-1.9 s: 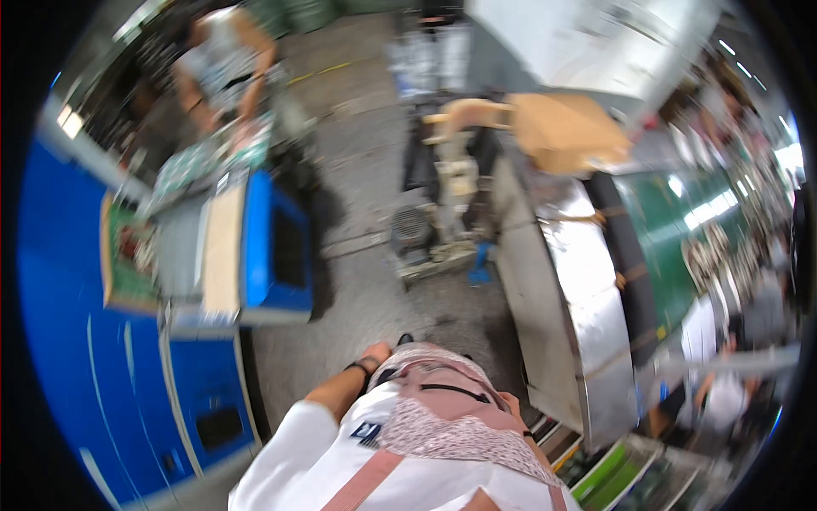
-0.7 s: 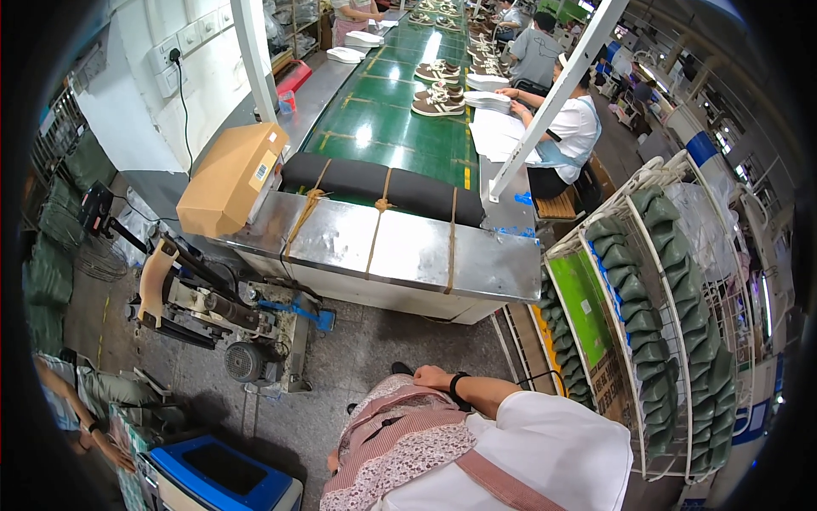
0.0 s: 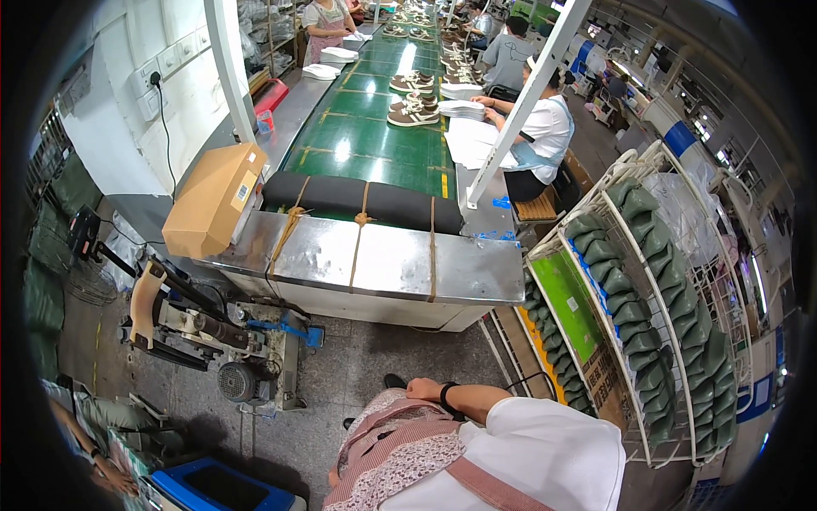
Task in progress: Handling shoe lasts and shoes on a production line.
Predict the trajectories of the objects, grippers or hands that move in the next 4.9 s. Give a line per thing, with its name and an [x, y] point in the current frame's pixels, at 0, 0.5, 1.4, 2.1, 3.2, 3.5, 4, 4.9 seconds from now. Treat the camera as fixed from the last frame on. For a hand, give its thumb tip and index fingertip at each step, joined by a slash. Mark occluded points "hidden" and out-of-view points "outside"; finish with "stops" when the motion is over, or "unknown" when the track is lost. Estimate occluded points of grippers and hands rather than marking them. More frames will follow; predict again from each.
right hand: [407, 397]/[408, 395] [416, 388]/[418, 386] [404, 380]/[406, 376] outside [418, 354]/[421, 350] [432, 351]/[436, 351] [412, 360]/[413, 361] [336, 387]/[335, 390]

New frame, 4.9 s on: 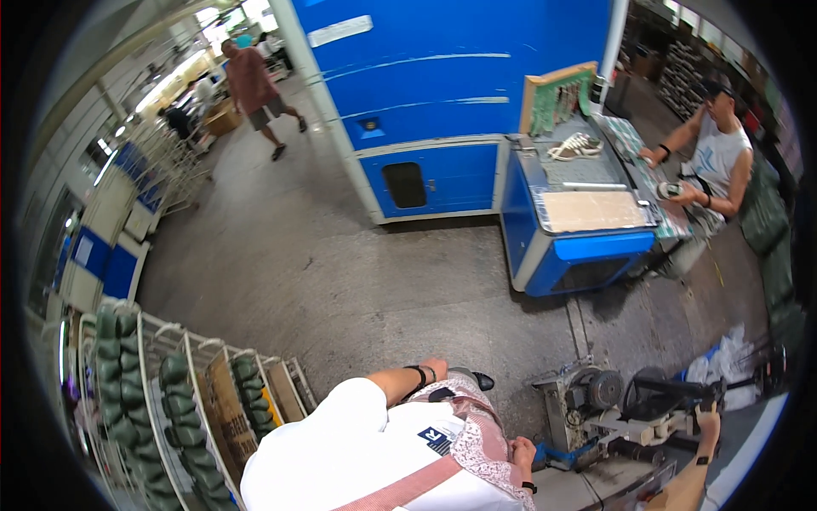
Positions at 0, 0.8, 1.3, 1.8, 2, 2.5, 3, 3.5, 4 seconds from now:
left hand: [444, 377]/[441, 373] [396, 393]/[395, 391] [362, 403]/[363, 403] [357, 417]/[355, 417] [362, 419]/[362, 418] [369, 412]/[369, 411] stops
right hand: [516, 442]/[516, 437] [492, 444]/[492, 444] [447, 421]/[448, 421] [460, 411]/[464, 414] [471, 420]/[476, 425] [467, 421]/[472, 428] [467, 423]/[467, 425] [465, 380]/[463, 377] [476, 430]/[478, 433]

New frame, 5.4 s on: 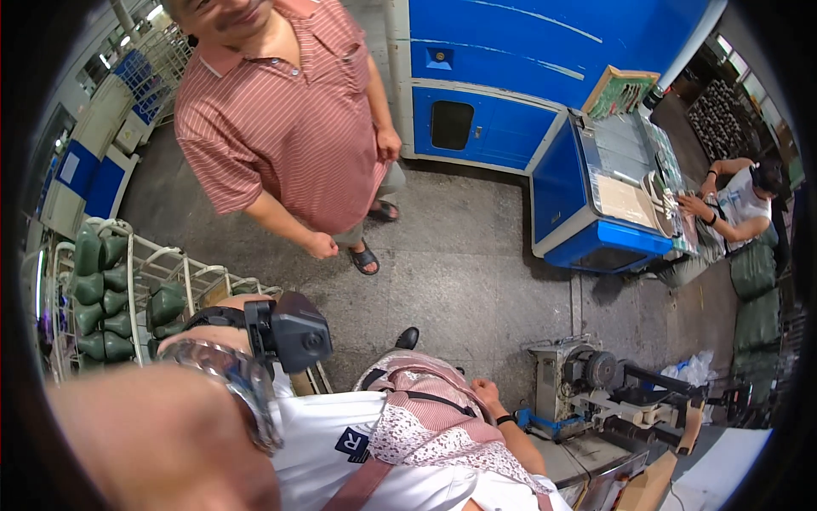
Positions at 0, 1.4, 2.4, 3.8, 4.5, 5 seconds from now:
brown and white sneaker: [660, 202] [660, 202] [668, 222] [634, 458] [635, 460] [620, 456]
green plastic shoe last: hidden [665, 185] [670, 195] hidden hidden [669, 456]
right hand: [471, 381]/[473, 384] [542, 394]/[540, 390] [526, 421]/[522, 420] [643, 448]/[667, 448] [639, 449]/[661, 462] [625, 477]/[623, 484]

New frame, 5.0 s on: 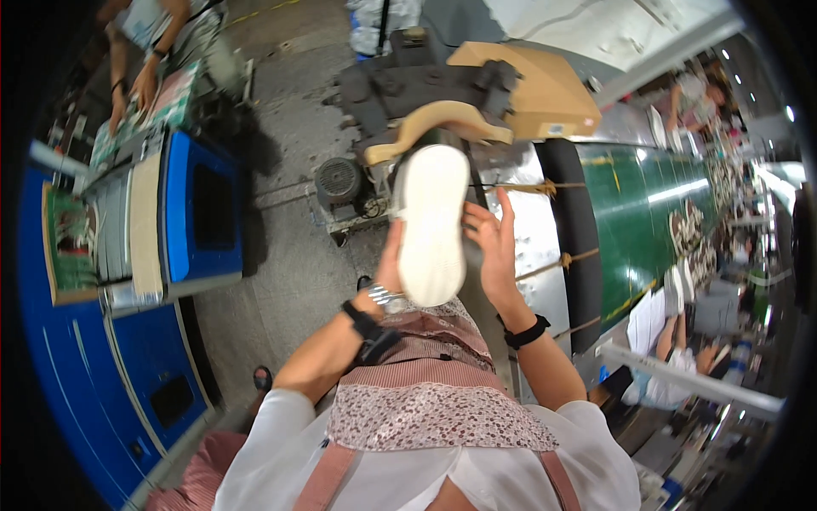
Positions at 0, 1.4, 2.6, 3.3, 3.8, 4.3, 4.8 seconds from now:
brown and white sneaker: [431, 225] [533, 258] hidden hidden [542, 252] stops
brown and white sneaker: hidden [111, 235] [135, 187] [113, 277] [213, 362] [412, 334] [379, 209]
green plastic shoe last: [437, 138] hidden hidden hidden hidden [550, 329] [550, 329]
green plastic shoe last: hidden hidden hidden [152, 218] [270, 238] [416, 227] hidden
left hand: [391, 218]/[436, 215] [438, 257]/[397, 220] [346, 370]/[353, 372] [189, 316]/[196, 314] [303, 285]/[306, 265] [440, 279]/[404, 249] [436, 184]/[421, 187]
right hand: [469, 217]/[489, 189] [527, 238]/[540, 218] [147, 176]/[133, 158] [167, 228]/[169, 208] [327, 266]/[323, 238] [458, 236]/[451, 229] [440, 142]/[458, 138]

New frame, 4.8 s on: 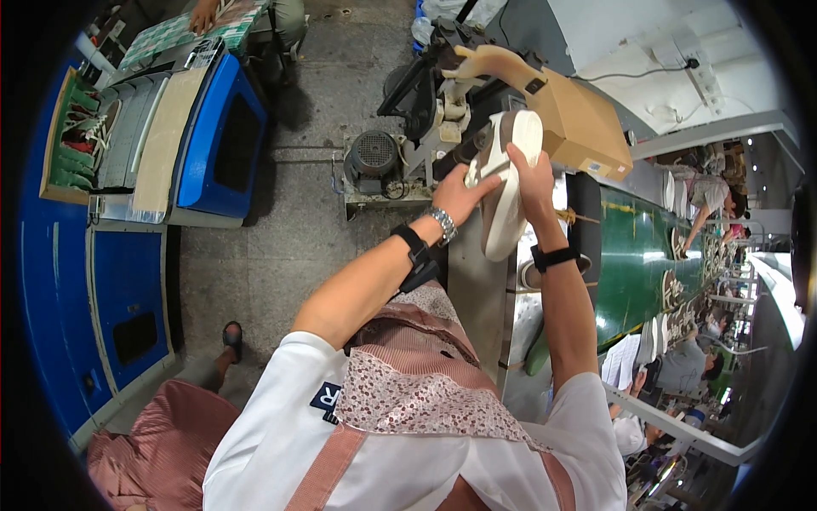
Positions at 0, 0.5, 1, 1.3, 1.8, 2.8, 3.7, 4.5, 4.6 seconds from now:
brown and white sneaker: [549, 272] [549, 272] [549, 272] [549, 272] [549, 272] [544, 263] [614, 299] [604, 311] [604, 311]
brown and white sneaker: [507, 181] [508, 171] [510, 183] [512, 197] [391, 282] [544, 234] [633, 288] [619, 306] [619, 306]
green plastic shoe last: hidden hidden hidden hidden [476, 168] [527, 337] [514, 353] [510, 361] [511, 363]
left hand: [498, 181]/[477, 180] [490, 172]/[487, 185] [487, 184]/[509, 187] [487, 203]/[503, 210] [364, 296]/[359, 273] [537, 230]/[563, 248] [630, 295]/[627, 300] [528, 335]/[513, 325] [529, 337]/[514, 327]
right hand: [513, 146]/[522, 148] [490, 143]/[525, 140] [493, 160]/[525, 155] [502, 180]/[534, 171] [505, 163]/[468, 147] [530, 329]/[539, 330] [502, 343]/[513, 341] [513, 341]/[493, 365] [515, 344]/[493, 367]

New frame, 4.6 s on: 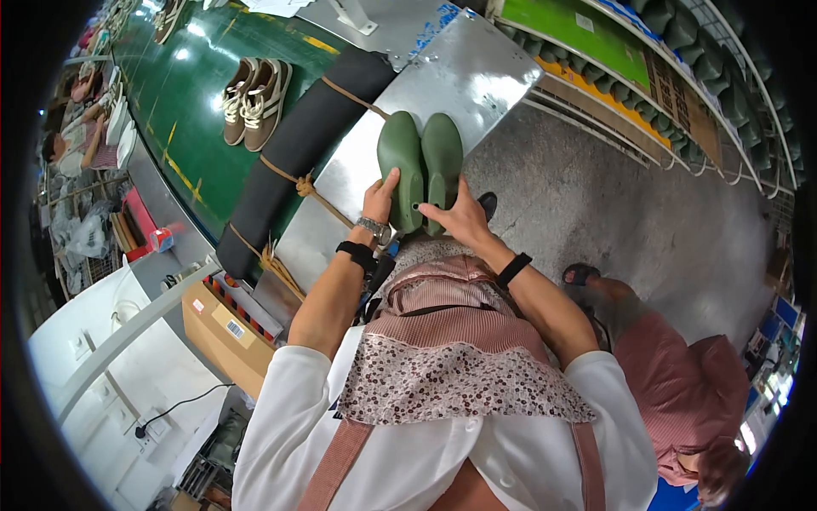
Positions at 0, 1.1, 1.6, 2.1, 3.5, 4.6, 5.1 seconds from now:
green plastic shoe last: [401, 169] [542, 173] [567, 163] [597, 171] [632, 166] hidden hidden
green plastic shoe last: [442, 167] [551, 188] [570, 188] [613, 190] [641, 199] hidden hidden
left hand: [395, 169]/[401, 179] [515, 193]/[508, 177] [536, 178]/[528, 157] [569, 178]/[559, 156] [612, 180]/[592, 164] [641, 131]/[643, 109] [514, 158]/[510, 151]
right hand: [423, 209]/[462, 170] [543, 211]/[549, 195] [573, 200]/[569, 199] [617, 204]/[605, 204] [646, 210]/[636, 205] [655, 111]/[655, 103] [589, 280]/[585, 286]

